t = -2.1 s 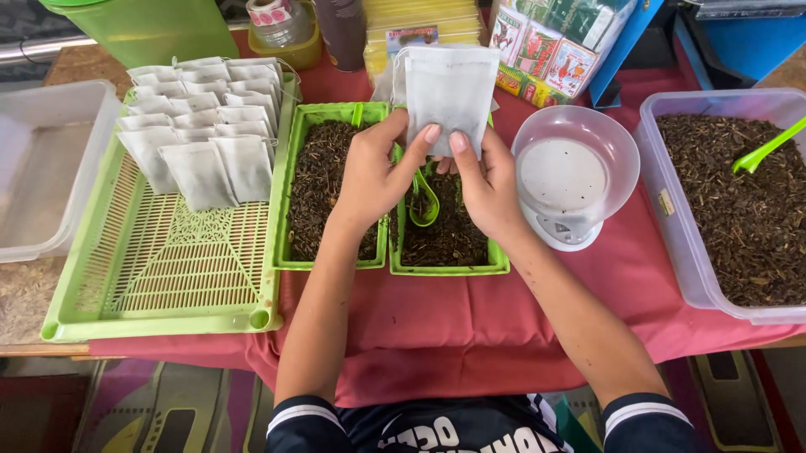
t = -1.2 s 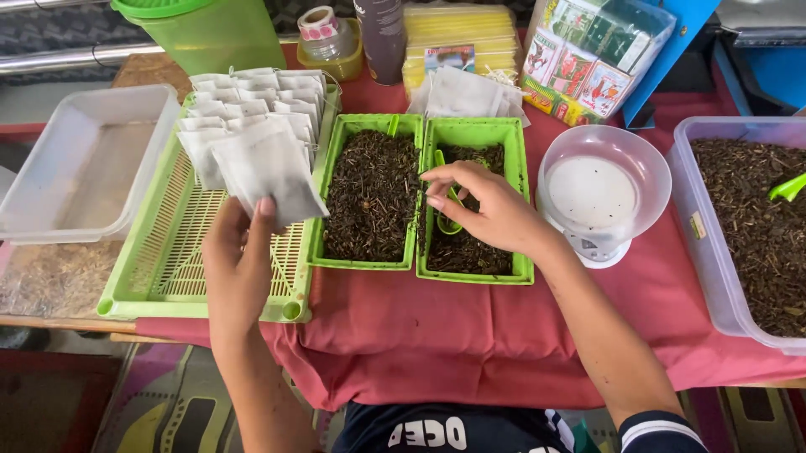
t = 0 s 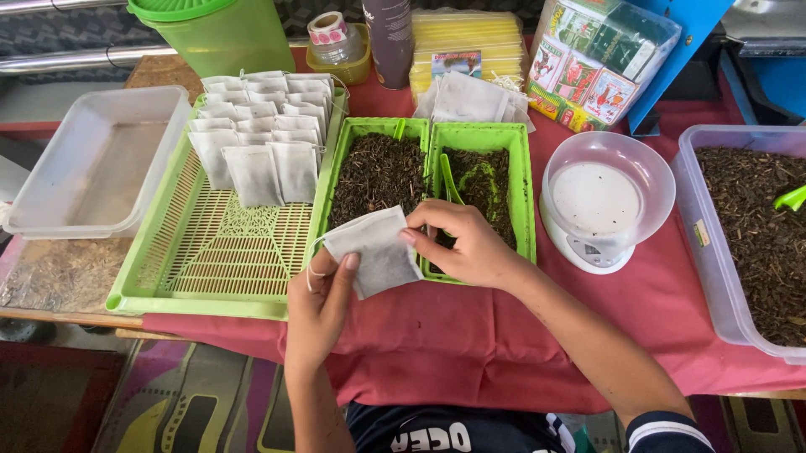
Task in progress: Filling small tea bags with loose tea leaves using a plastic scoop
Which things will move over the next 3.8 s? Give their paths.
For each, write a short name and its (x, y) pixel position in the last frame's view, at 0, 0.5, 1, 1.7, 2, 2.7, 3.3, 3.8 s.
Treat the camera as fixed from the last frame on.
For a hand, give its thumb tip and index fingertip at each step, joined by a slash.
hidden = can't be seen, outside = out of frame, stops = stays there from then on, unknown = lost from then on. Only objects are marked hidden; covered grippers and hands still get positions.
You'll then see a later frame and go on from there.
filled white tea bag: (374, 252) (257, 208) (201, 186) (217, 178) stops
left hand: (352, 262)/(357, 270) (243, 210)/(235, 222) (186, 189)/(176, 186) (204, 190)/(194, 177) (205, 191)/(194, 178) (188, 182)/(168, 164) (419, 118)/(413, 112) (434, 113)/(433, 112)
right hand: (407, 233)/(402, 240) (262, 185)/(268, 184) (209, 164)/(217, 166) (222, 150)/(224, 149) (221, 153)/(223, 149) (318, 156)/(301, 127) (447, 169)/(444, 149) (442, 185)/(445, 160)

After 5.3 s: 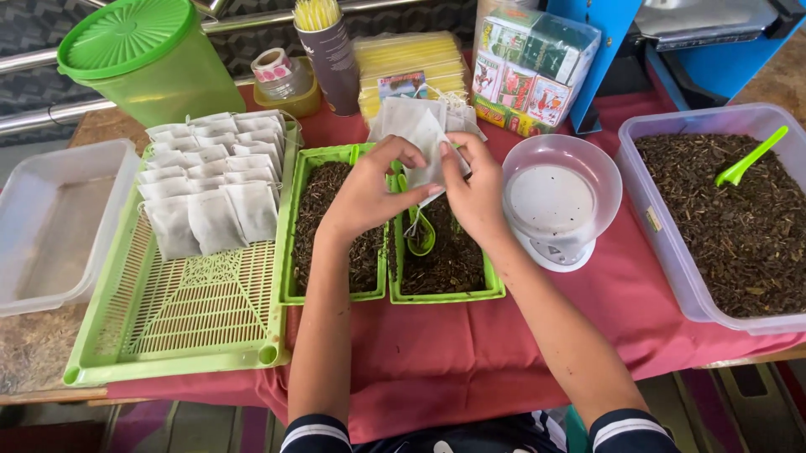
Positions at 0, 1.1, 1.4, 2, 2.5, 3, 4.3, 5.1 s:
empty white drawstring tea bag: (426, 154) (415, 141) (428, 147) (428, 151) (408, 154) (416, 153) (430, 161) (430, 167)
left hand: (434, 187)/(425, 166) (418, 159)/(401, 159) (420, 165)/(422, 162) (422, 163)/(418, 160) (396, 159)/(389, 152) (420, 173)/(417, 160) (431, 185)/(425, 161) (423, 163)/(418, 154)
right hand: (446, 146)/(442, 138) (425, 156)/(432, 147) (447, 151)/(448, 145) (429, 164)/(435, 148) (426, 175)/(428, 155) (431, 175)/(434, 149) (444, 173)/(442, 154) (449, 151)/(447, 142)

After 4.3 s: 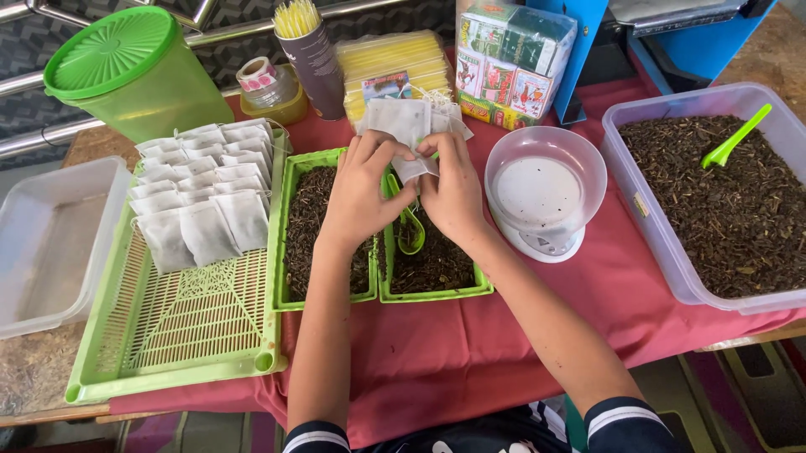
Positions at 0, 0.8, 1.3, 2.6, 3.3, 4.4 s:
empty white drawstring tea bag: (413, 161) (413, 167) (381, 150) (368, 143) (378, 152) (386, 140)
left hand: (415, 185)/(408, 161) (405, 163)/(400, 155) (357, 137)/(353, 133) (334, 133)/(330, 134) (351, 135)/(349, 134) (386, 151)/(376, 136)
right hand: (429, 172)/(424, 153) (431, 149)/(428, 141) (397, 165)/(399, 160) (384, 184)/(402, 179) (396, 170)/(401, 161) (405, 157)/(413, 160)

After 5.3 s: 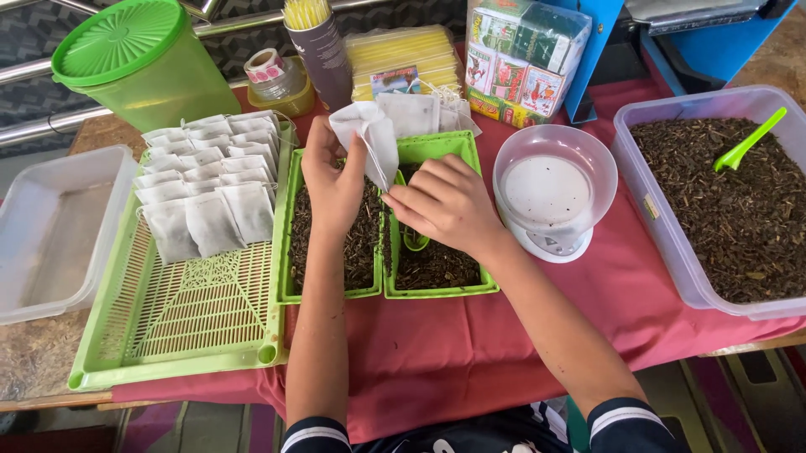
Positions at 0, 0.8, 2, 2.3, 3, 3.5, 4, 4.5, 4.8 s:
empty white drawstring tea bag: (370, 141) (392, 138) (394, 121) (391, 131) (408, 122) (406, 123) (399, 139) stops
left hand: (356, 134)/(352, 140) (372, 137)/(385, 135) (388, 142)/(386, 141) (416, 157)/(378, 139) (385, 144)/(376, 150) (371, 135)/(368, 118) (401, 155)/(392, 139) (384, 151)/(382, 144) (382, 149)/(373, 132)
right hand: (389, 190)/(394, 196) (418, 145)/(427, 115) (421, 143)/(423, 144) (422, 146)/(431, 151) (422, 146)/(425, 148) (423, 141)/(428, 140) (420, 143)/(423, 139) (427, 138)/(429, 132) (427, 137)/(429, 131)

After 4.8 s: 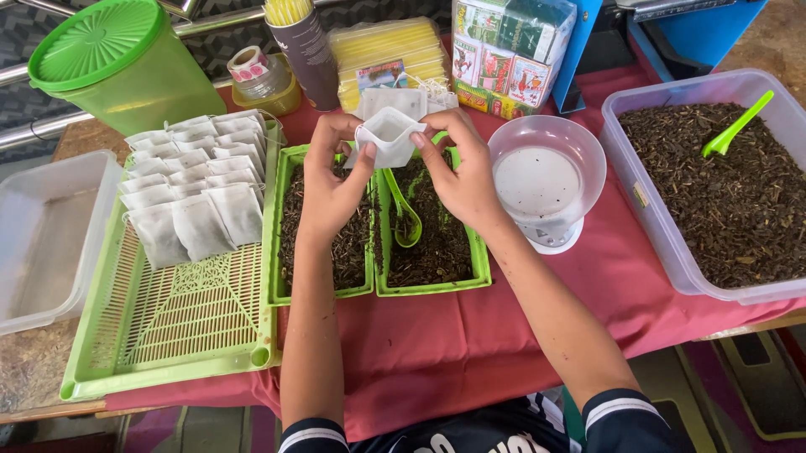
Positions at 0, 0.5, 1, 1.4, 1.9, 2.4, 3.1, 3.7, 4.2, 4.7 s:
empty white drawstring tea bag: (389, 136) (392, 136) (394, 143) (397, 171) (402, 157) (396, 148) (395, 157) (358, 141) stops
left hand: (370, 145)/(360, 129) (377, 140)/(371, 134) (378, 150)/(380, 140) (386, 157)/(385, 132) (382, 161)/(389, 136) (392, 152)/(388, 144) (382, 151)/(380, 135) (341, 129)/(335, 100) (339, 126)/(339, 103) (336, 126)/(326, 99)
right hand: (414, 133)/(417, 127) (410, 137)/(411, 131) (417, 134)/(412, 128) (410, 142)/(404, 138) (425, 129)/(421, 128) (417, 135)/(413, 132) (416, 136)/(411, 132) (398, 184)/(391, 153) (396, 211)/(384, 168) (406, 188)/(403, 181)

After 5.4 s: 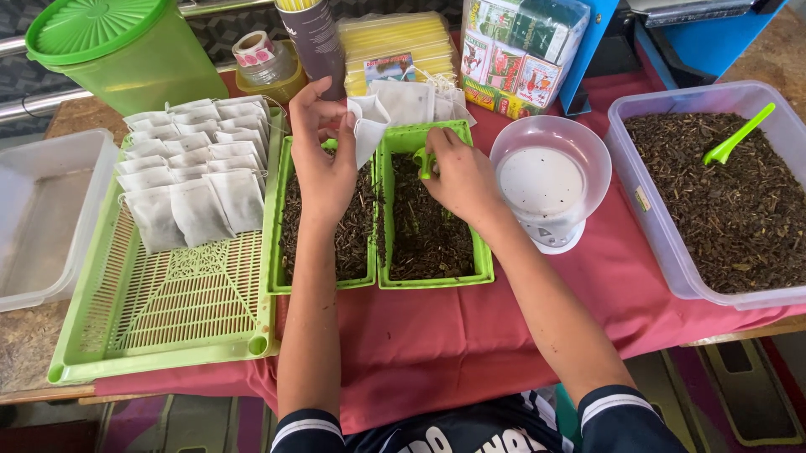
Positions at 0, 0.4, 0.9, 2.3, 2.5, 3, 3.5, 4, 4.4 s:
empty white drawstring tea bag: (366, 128) (367, 128) (370, 130) (368, 130) (369, 130) (378, 140) (364, 153) (361, 191) (362, 194)
green plastic scoop: (424, 161) (407, 183) (408, 215) (414, 230) (414, 231) (412, 222) (420, 184) (419, 168) (422, 169)
left hand: (346, 116)/(328, 83) (346, 117)/(327, 84) (349, 120)/(330, 86) (348, 117)/(332, 86) (348, 117)/(332, 86) (360, 128)/(372, 114) (353, 150)/(366, 134) (363, 174)/(372, 161) (368, 186)/(369, 171)
right hand: (429, 178)/(435, 155) (402, 178)/(406, 175) (399, 229)/(399, 229) (398, 201)/(404, 204) (400, 200)/(403, 207) (406, 184)/(399, 187) (436, 135)/(425, 133) (459, 123)/(451, 126) (461, 126)/(454, 130)

